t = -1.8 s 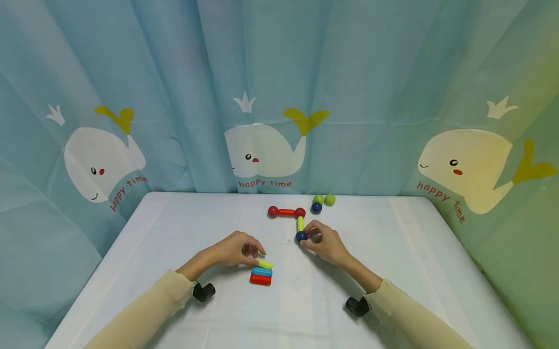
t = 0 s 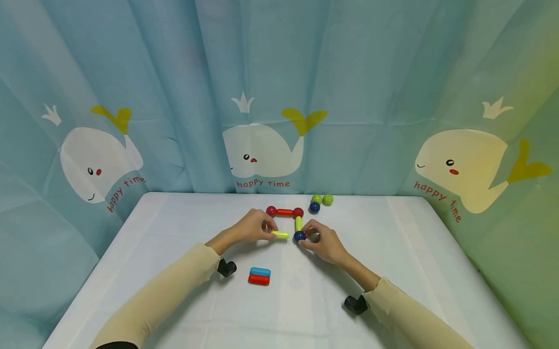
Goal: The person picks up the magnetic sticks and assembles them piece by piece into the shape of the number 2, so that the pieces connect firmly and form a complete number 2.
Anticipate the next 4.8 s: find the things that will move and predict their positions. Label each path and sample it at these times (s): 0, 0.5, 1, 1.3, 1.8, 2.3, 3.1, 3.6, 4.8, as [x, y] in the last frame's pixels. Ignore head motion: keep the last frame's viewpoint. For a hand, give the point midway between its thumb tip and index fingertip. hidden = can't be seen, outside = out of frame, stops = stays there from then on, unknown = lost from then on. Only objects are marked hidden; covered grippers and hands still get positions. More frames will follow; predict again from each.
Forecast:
left hand: [288, 235] [293, 235] [292, 236] [293, 236] [292, 237] [293, 227] [316, 204] [326, 206] [329, 204]

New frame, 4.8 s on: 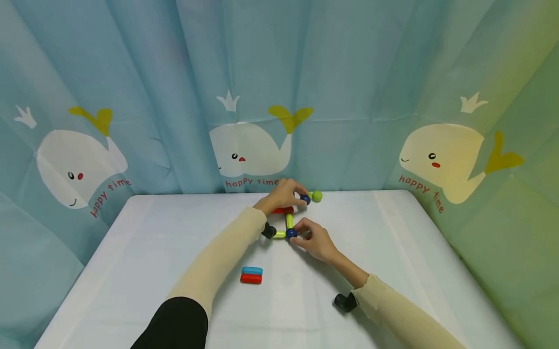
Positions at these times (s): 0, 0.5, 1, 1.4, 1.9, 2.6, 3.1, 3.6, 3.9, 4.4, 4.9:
dark blue magnetic ball: [305, 200] [286, 195] [259, 204] [245, 214] [254, 229] [260, 233] [261, 228] stops
left hand: [318, 200] [299, 194] [271, 205] [258, 215] [267, 230] [273, 233] [274, 229] stops
right hand: [304, 235] [303, 235] [303, 236] [303, 236] [303, 236] [302, 234] [302, 230] [302, 227] [302, 227] [305, 226] [290, 238]

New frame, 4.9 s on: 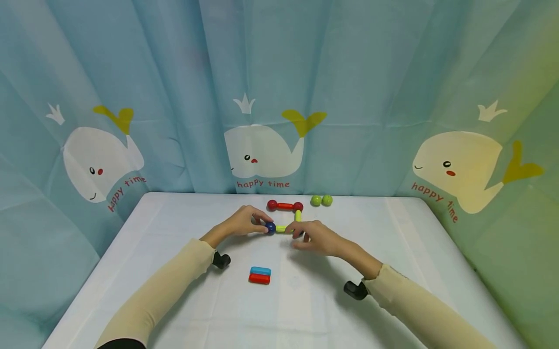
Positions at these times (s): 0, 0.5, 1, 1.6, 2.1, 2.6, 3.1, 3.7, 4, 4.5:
light blue magnetic stick: [260, 270] [260, 270] [260, 270] [261, 269] [267, 265] [276, 260] [281, 257] [279, 248] [274, 244] [272, 242]
right hand: [299, 240] [277, 260] [267, 268] [269, 270] [276, 266] [284, 258] [290, 255] [288, 244] [284, 239] [283, 238]

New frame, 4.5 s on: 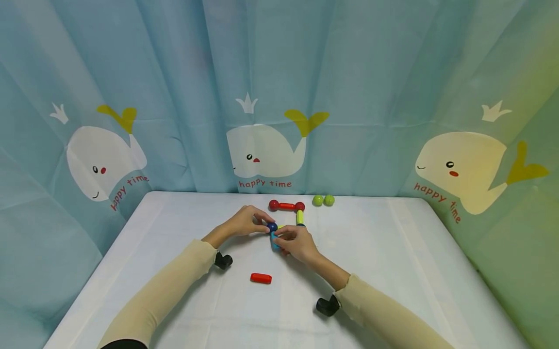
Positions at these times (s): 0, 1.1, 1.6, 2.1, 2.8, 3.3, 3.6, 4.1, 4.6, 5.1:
right hand: [285, 238] [283, 240] [287, 240] [312, 235] [330, 230] [340, 215] [344, 204] [344, 197] [339, 199] [342, 201]

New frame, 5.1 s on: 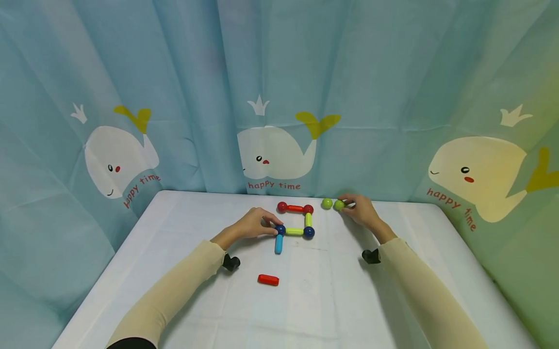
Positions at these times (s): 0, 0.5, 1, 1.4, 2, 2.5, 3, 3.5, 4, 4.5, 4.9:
green magnetic ball: [338, 206] [339, 208] [339, 222] [337, 237] [314, 254] [292, 257] [280, 258] [277, 256] stops
right hand: [351, 204] [351, 208] [350, 222] [348, 237] [325, 254] [304, 257] [291, 259] [288, 258] [286, 257] [289, 259] [290, 270]

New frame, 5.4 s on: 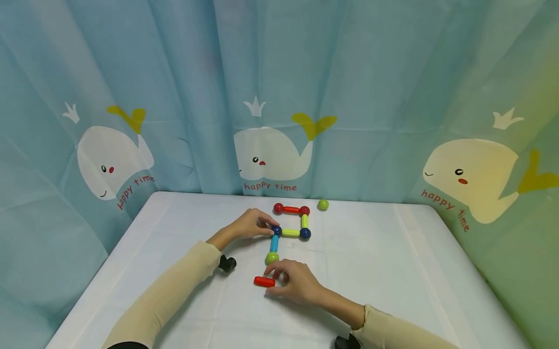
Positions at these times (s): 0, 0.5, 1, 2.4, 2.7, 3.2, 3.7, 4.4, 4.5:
red magnetic stick: [265, 282] [265, 282] [266, 282] [303, 264] [297, 258] [290, 258] stops
right hand: [276, 283] [274, 283] [276, 283] [314, 266] [307, 261] [300, 261] stops

